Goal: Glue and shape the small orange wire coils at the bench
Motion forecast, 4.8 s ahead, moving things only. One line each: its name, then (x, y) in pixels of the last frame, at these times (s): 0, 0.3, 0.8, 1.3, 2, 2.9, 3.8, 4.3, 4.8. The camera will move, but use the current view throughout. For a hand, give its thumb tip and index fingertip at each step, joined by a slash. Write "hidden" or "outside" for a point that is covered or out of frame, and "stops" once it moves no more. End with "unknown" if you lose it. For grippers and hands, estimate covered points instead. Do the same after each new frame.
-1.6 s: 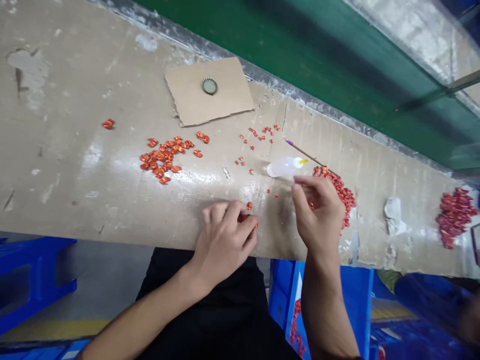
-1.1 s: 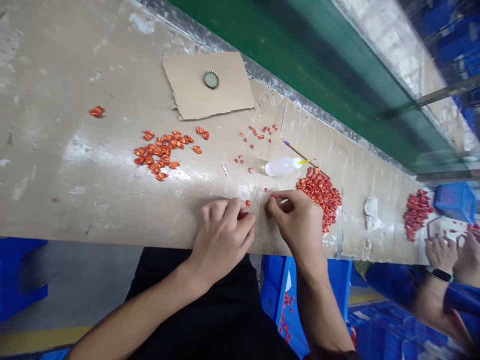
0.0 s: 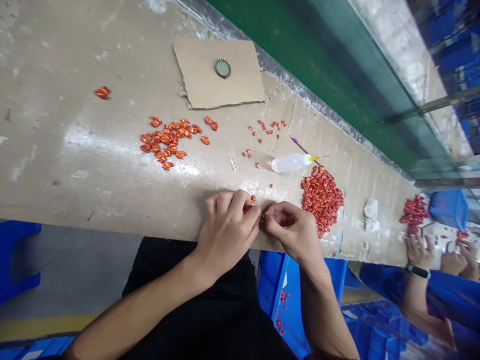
left hand: (254, 216)/(254, 217) (255, 215)/(254, 217) (255, 215)/(253, 217) (254, 215)/(254, 219) (249, 207)/(251, 201) (251, 207)/(250, 210) (250, 209)/(254, 207) (251, 210)/(252, 209) (243, 213)/(253, 207)
right hand: (264, 218)/(266, 219) (259, 219)/(261, 218) (259, 214)/(264, 214) (257, 213)/(266, 218) (269, 191)/(267, 192) (261, 208)/(262, 208) (254, 211)/(258, 205) (257, 209)/(262, 207) (271, 204)/(264, 199)

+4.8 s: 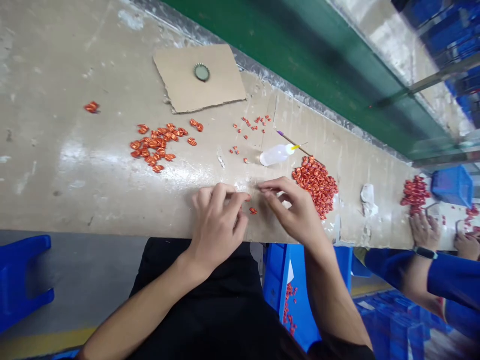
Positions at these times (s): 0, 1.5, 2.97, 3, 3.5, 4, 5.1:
orange coil piece: hidden (240, 210) (241, 196) stops
left hand: (237, 207)/(246, 201) (234, 213)/(238, 203) (239, 208)/(239, 206) (239, 208)/(239, 206) (240, 208)/(240, 205) (230, 215)/(237, 205) (229, 215)/(241, 211)
right hand: (262, 196)/(255, 192) (247, 140)/(242, 127) (241, 207)/(245, 208) (241, 207)/(245, 208) (248, 207)/(250, 204) (247, 160)/(248, 159) (255, 130)/(251, 128)

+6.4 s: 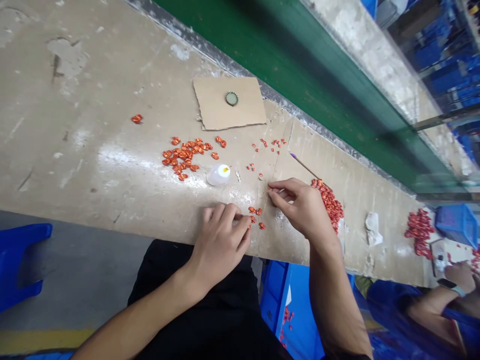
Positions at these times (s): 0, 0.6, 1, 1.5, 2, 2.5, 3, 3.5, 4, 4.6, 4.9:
right hand: (271, 192)/(267, 187) (265, 203)/(263, 206) (270, 207)/(264, 205) (271, 217)/(267, 219) (256, 221)/(256, 220) (251, 219)/(253, 220) (250, 220)/(260, 219) (246, 218)/(262, 218) (245, 217)/(261, 218) (246, 216)/(258, 219) (250, 216)/(254, 221)

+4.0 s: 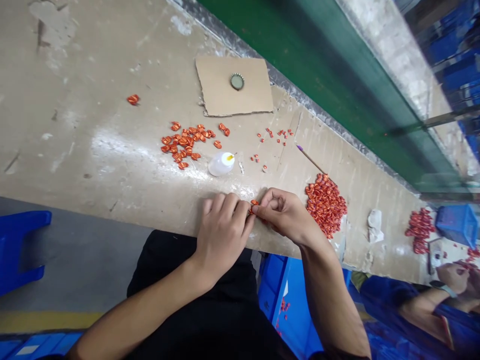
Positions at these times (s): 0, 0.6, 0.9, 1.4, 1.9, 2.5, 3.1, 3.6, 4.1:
right hand: (247, 209)/(264, 211) (249, 209)/(260, 213) (252, 209)/(255, 214) (254, 210)/(258, 216) (251, 211)/(257, 215) (250, 210)/(258, 217) (256, 214)/(251, 215) (257, 214)/(257, 216) (263, 210)/(262, 212)

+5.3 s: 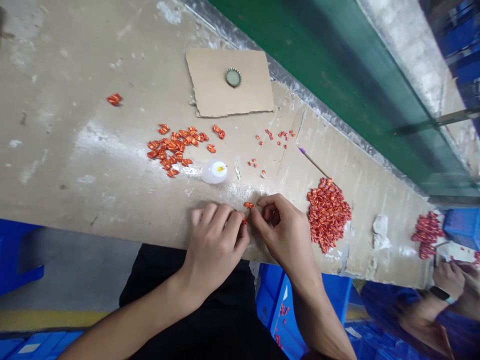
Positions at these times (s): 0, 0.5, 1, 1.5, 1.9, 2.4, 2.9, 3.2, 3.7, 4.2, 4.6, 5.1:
tiny orange bead: hidden hidden hidden (284, 144) (277, 171) (276, 173) (333, 210) (326, 215) (284, 161) hidden hidden hidden
right hand: (254, 208)/(258, 210) (272, 173)/(268, 171) (292, 151)/(276, 125) (287, 148)/(280, 147) (282, 175)/(275, 171) (278, 176)/(274, 176) (320, 205)/(317, 211) (327, 211)/(322, 215) (282, 161)/(283, 162) (278, 141)/(278, 141) (270, 145)/(269, 146) (271, 159)/(265, 161)

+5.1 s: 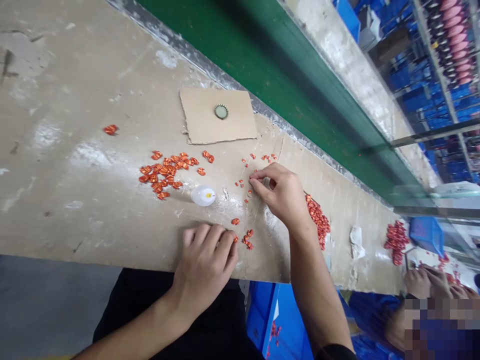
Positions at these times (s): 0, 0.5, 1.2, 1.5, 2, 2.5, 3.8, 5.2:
tiny orange bead: hidden hidden hidden hidden hidden (249, 161) (255, 197) (279, 219)
left hand: (232, 240)/(234, 242) (232, 240)/(234, 243) (232, 239)/(233, 242) (233, 239)/(233, 246) (239, 244)/(243, 242) (230, 229)/(236, 217) (233, 227)/(237, 224) (237, 225)/(236, 223)
right hand: (255, 179)/(250, 181) (253, 182)/(250, 184) (241, 239)/(239, 242) (242, 234)/(247, 233) (263, 163)/(258, 158) (254, 161)/(251, 161) (261, 201)/(254, 197) (277, 216)/(274, 219)

